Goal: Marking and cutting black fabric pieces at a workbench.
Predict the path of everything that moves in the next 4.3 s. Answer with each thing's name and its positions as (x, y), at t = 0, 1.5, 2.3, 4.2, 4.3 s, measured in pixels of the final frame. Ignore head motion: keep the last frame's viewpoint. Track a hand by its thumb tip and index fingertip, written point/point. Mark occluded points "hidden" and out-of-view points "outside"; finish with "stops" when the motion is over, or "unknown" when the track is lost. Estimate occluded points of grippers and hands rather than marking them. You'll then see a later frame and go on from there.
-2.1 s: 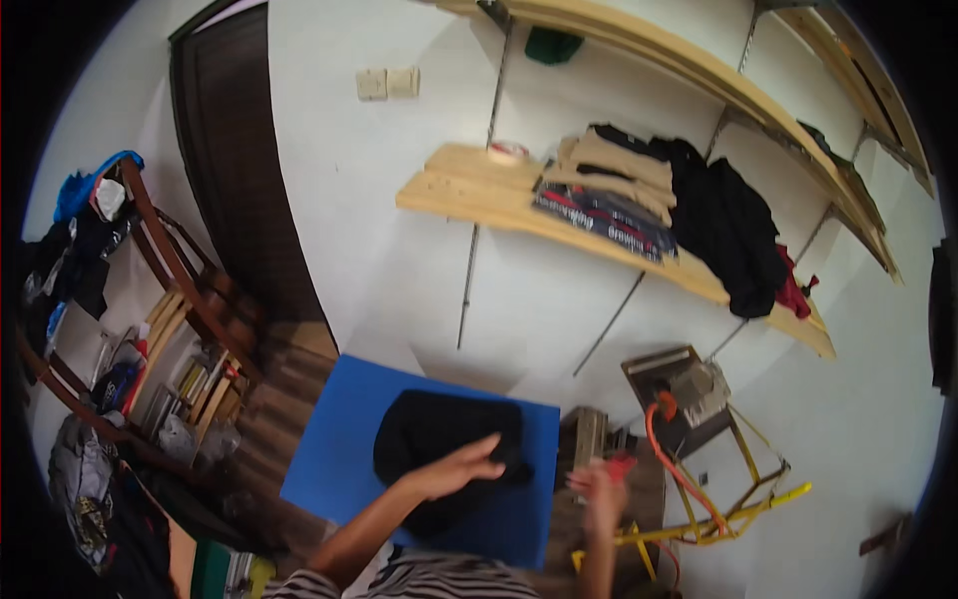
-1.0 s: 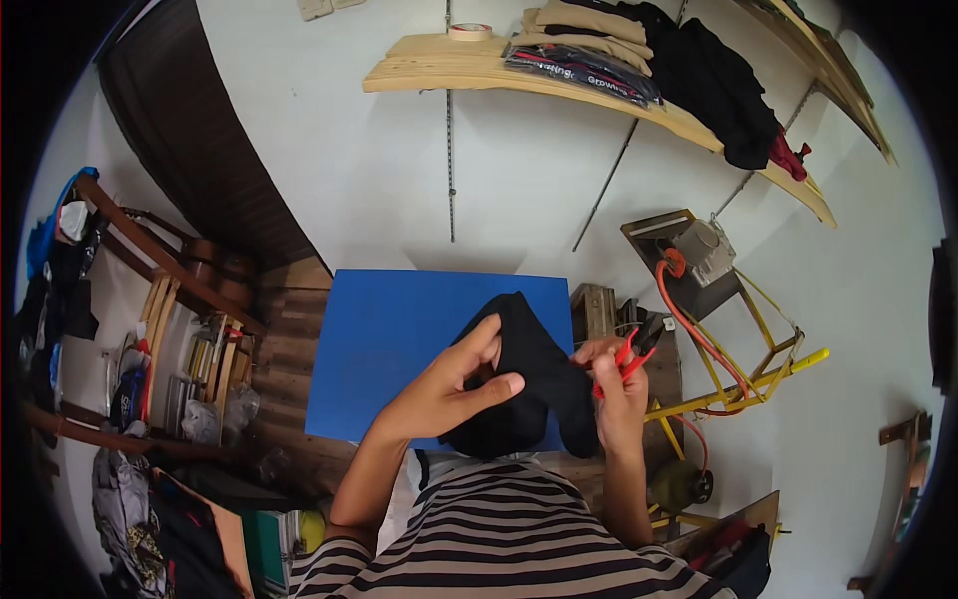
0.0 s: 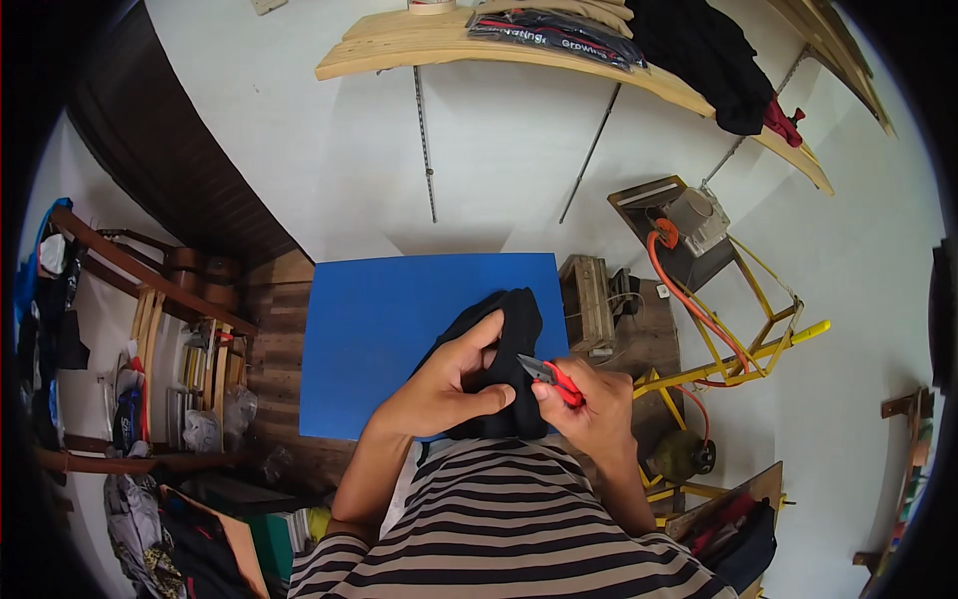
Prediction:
red thread snips: (552, 379) (560, 384) (583, 355) (534, 379) (533, 381)
left hand: (514, 396)/(528, 315) (523, 371)/(544, 300) (502, 371)/(524, 305) (495, 436)/(520, 351) (495, 434)/(521, 350)
right hand: (532, 388)/(554, 371) (542, 393)/(560, 382) (534, 354)/(567, 365) (515, 387)/(537, 380) (514, 389)/(536, 382)

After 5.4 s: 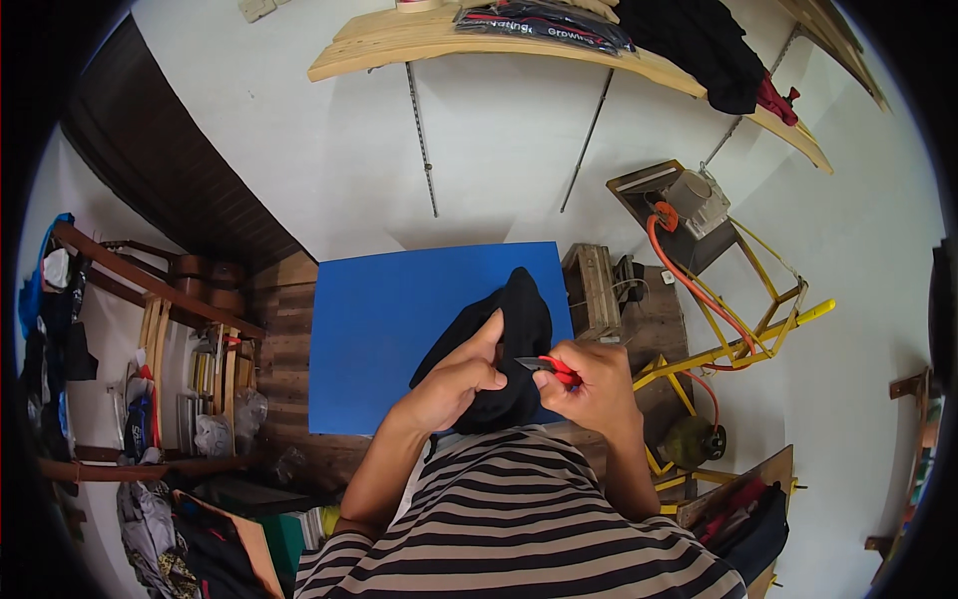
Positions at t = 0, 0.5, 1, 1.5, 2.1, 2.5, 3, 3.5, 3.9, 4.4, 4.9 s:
black fabric garment: (509, 344) (513, 344) (499, 339) (488, 342) (492, 369) (493, 374) (493, 370) (498, 364) (506, 356) stops
red thread snips: (549, 367) (549, 372) (580, 339) (581, 319) (538, 354) (540, 358) (531, 370) (540, 377) (541, 379) (542, 377) (549, 366)
left hand: (499, 382)/(525, 301) (499, 365)/(509, 289) (518, 378)/(528, 319) (508, 398)/(521, 354) (471, 397)/(507, 343) (475, 405)/(512, 344) (476, 399)/(514, 341) (488, 406)/(522, 339) (489, 391)/(527, 323) (492, 381)/(524, 315) (484, 382)/(514, 315)
right hand: (537, 379)/(560, 369) (535, 383)/(555, 375) (531, 342)/(564, 346) (534, 322)/(565, 329) (521, 360)/(542, 353) (523, 358)/(547, 360) (517, 372)/(539, 380) (524, 385)/(546, 391) (524, 387)/(554, 386) (525, 384)/(554, 386) (526, 377)/(551, 377)

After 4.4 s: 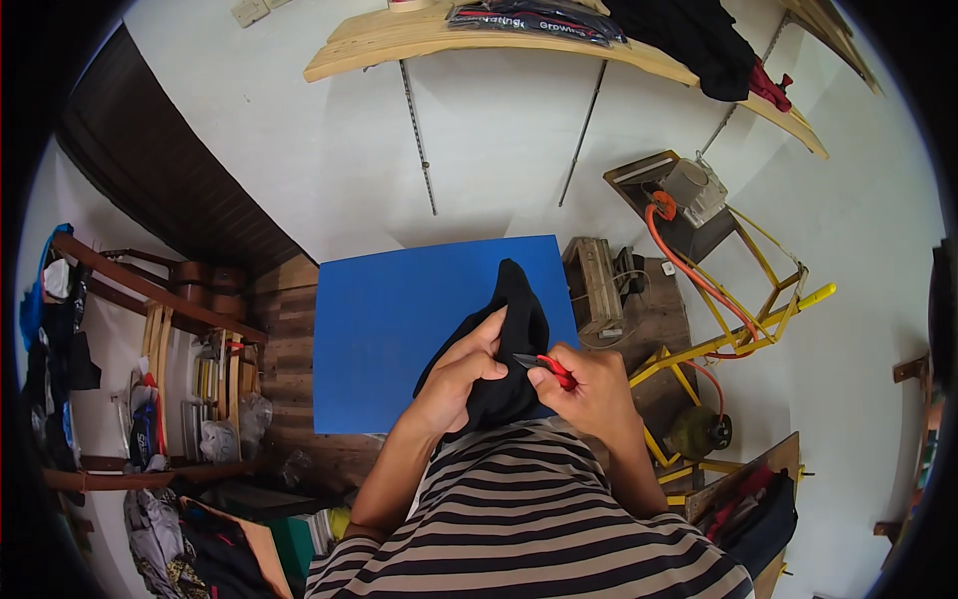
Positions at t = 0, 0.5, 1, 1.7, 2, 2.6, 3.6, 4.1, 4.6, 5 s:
black fabric garment: (512, 344) (508, 345) (500, 352) (503, 345) (505, 341) (505, 356) (497, 377) (494, 379) (501, 374) (506, 370)
red thread snips: (546, 367) (553, 356) (538, 371) (529, 375) (528, 374) (569, 338) (564, 294) (538, 337) (548, 337) (545, 344)
left hand: (497, 372)/(526, 306) (489, 373)/(516, 306) (483, 380)/(515, 311) (482, 353)/(504, 306) (485, 342)/(501, 295) (507, 332)/(500, 274) (468, 388)/(507, 325) (482, 398)/(509, 326) (494, 397)/(522, 324) (504, 393)/(528, 316)
right hand: (530, 374)/(559, 375) (531, 367)/(555, 366) (521, 374)/(544, 379) (511, 380)/(545, 377) (508, 379)/(543, 374) (530, 342)/(555, 347) (538, 304)/(557, 300) (529, 345)/(549, 335) (538, 344)/(560, 340) (532, 351)/(555, 349)

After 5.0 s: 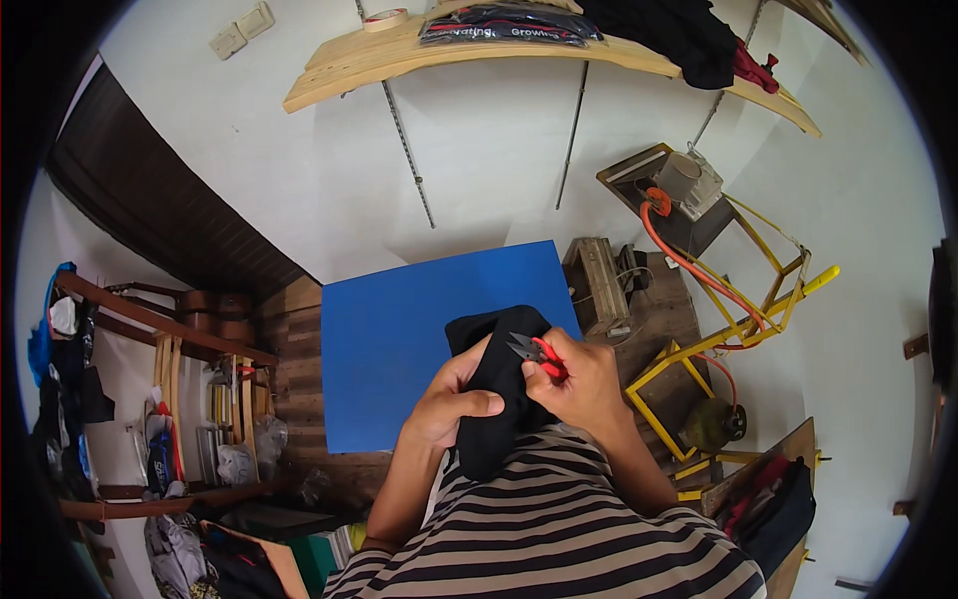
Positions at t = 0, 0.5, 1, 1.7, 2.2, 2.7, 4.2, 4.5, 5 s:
black fabric garment: (501, 383) (508, 381) (512, 372) (508, 365) (507, 375) (532, 373) (512, 379) stops
red thread snips: (540, 355) (543, 376) (549, 372) (545, 381) (568, 340) (621, 316) (546, 366) (546, 372) (545, 377)
left hand: (500, 407)/(521, 328) (512, 411)/(531, 330) (535, 409)/(540, 325) (464, 313)/(516, 316) (466, 313)/(522, 306) (515, 399)/(523, 365) (498, 417)/(527, 341) (499, 421)/(526, 340) (494, 377)/(521, 333)
right hand: (527, 362)/(551, 358) (535, 389)/(559, 382) (544, 386)/(568, 373) (537, 396)/(565, 383) (532, 355)/(555, 349) (573, 322)/(601, 324) (536, 373)/(557, 369) (535, 384)/(559, 379) (534, 390)/(558, 382)

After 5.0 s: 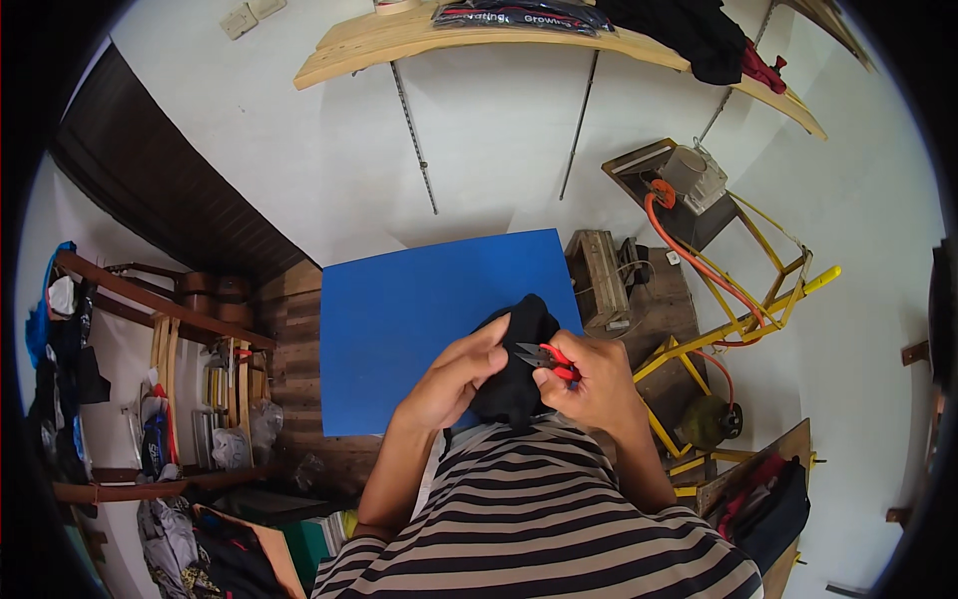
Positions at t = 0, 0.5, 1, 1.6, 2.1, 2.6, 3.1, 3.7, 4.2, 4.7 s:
black fabric garment: (515, 367) (516, 355) (513, 348) (511, 350) (504, 352) (513, 361) (506, 354) (511, 341) (511, 329) (518, 333)
red thread snips: (549, 359) (549, 374) (542, 378) (540, 382) (589, 330) (578, 298) (540, 337) (538, 341) (544, 344) (547, 354)
left hand: (500, 356)/(526, 315) (458, 305)/(538, 309) (462, 302)/(500, 303) (472, 296)/(494, 291) (485, 311)/(493, 302) (489, 374)/(508, 337) (485, 359)/(519, 322) (495, 354)/(519, 306) (489, 309)/(524, 289) (479, 300)/(521, 290)
right hand: (539, 373)/(562, 365) (539, 387)/(562, 376) (538, 388)/(561, 376) (534, 393)/(554, 377) (546, 348)/(576, 344) (557, 307)/(575, 301) (528, 348)/(547, 335) (526, 351)/(547, 346) (534, 357)/(555, 348) (538, 366)/(560, 354)

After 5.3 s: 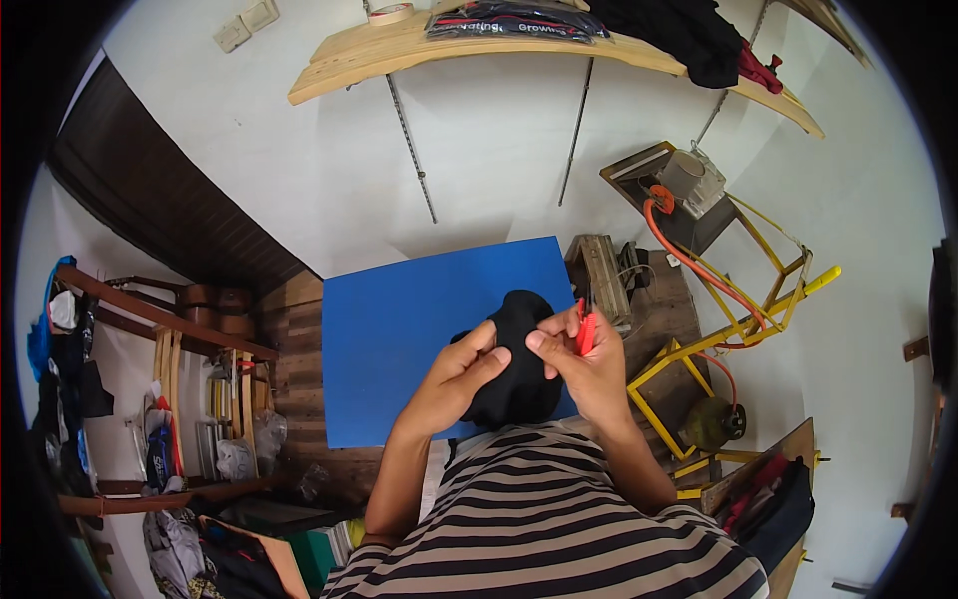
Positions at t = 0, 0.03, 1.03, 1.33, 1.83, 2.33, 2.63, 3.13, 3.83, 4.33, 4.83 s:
black fabric garment: (516, 362) (520, 363) (518, 363) (521, 367) (518, 362) (521, 362) (523, 359) (521, 355) (518, 354) (529, 359) (542, 363)
red thread snips: (584, 325) (589, 323) (555, 352) (561, 343) (557, 342) (550, 362) (554, 362) (556, 364) (559, 367) (567, 323) (609, 293)
left hand: (510, 356)/(517, 326) (509, 360)/(513, 331) (501, 397)/(526, 342) (506, 399)/(531, 343) (501, 405)/(528, 337) (504, 396)/(532, 328) (507, 379)/(532, 321) (466, 314)/(533, 302) (452, 309)/(534, 297) (517, 335)/(540, 316) (526, 382)/(526, 379)
right hand: (533, 336)/(567, 335) (538, 333)/(571, 332) (540, 364)/(565, 352) (549, 351)/(573, 347) (547, 352)/(572, 348) (539, 371)/(564, 368) (543, 378)/(570, 372) (550, 377)/(575, 368) (544, 383)/(569, 373) (535, 336)/(540, 342) (574, 296)/(580, 299)

